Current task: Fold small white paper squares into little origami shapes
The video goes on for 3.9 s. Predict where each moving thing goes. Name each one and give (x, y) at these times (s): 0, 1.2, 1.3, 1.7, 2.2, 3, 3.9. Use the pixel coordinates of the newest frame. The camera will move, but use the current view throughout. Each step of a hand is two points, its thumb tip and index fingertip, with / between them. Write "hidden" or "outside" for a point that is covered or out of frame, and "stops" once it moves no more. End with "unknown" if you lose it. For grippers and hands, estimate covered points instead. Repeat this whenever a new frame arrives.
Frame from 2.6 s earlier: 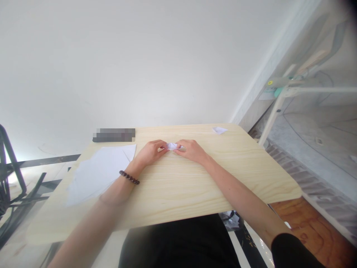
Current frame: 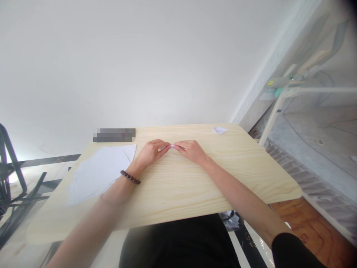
left hand: (169, 149)/(172, 146) (170, 147)/(171, 148) (169, 146)/(171, 148) (169, 149)/(171, 149) (170, 148)/(168, 150) (170, 149)/(167, 156) (171, 151)/(171, 145)

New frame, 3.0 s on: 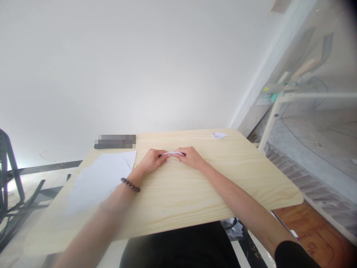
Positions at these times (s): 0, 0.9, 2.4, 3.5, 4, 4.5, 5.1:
left hand: (170, 155)/(168, 162) (171, 157)/(171, 151) (167, 153)/(171, 151) (166, 151)/(169, 147) (169, 153)/(171, 154) unknown
right hand: (175, 155)/(173, 157) (175, 156)/(173, 152) (179, 150)/(176, 150) (180, 150)/(177, 148) (176, 154)/(174, 152) (176, 155)/(174, 153) (176, 154)/(173, 155)

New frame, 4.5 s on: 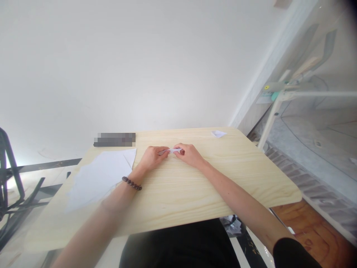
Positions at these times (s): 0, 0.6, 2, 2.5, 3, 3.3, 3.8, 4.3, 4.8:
right hand: (176, 153)/(174, 151) (175, 152)/(172, 153) (178, 150)/(176, 148) (180, 147)/(177, 144) (180, 145)/(177, 146) (178, 151)/(176, 148) stops

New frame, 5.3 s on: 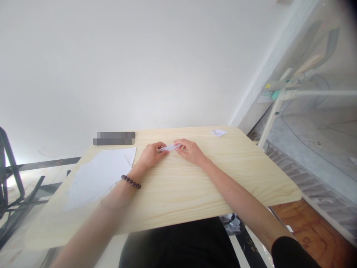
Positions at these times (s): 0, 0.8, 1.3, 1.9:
small folded white paper: (170, 148) (172, 149) (172, 153) (173, 155)
left hand: (167, 152)/(166, 149) (169, 150)/(171, 149) (170, 154)/(170, 153) (172, 158)/(171, 155)
right hand: (178, 150)/(174, 145) (179, 148)/(176, 149) (177, 152)/(176, 152) (175, 157)/(174, 155)

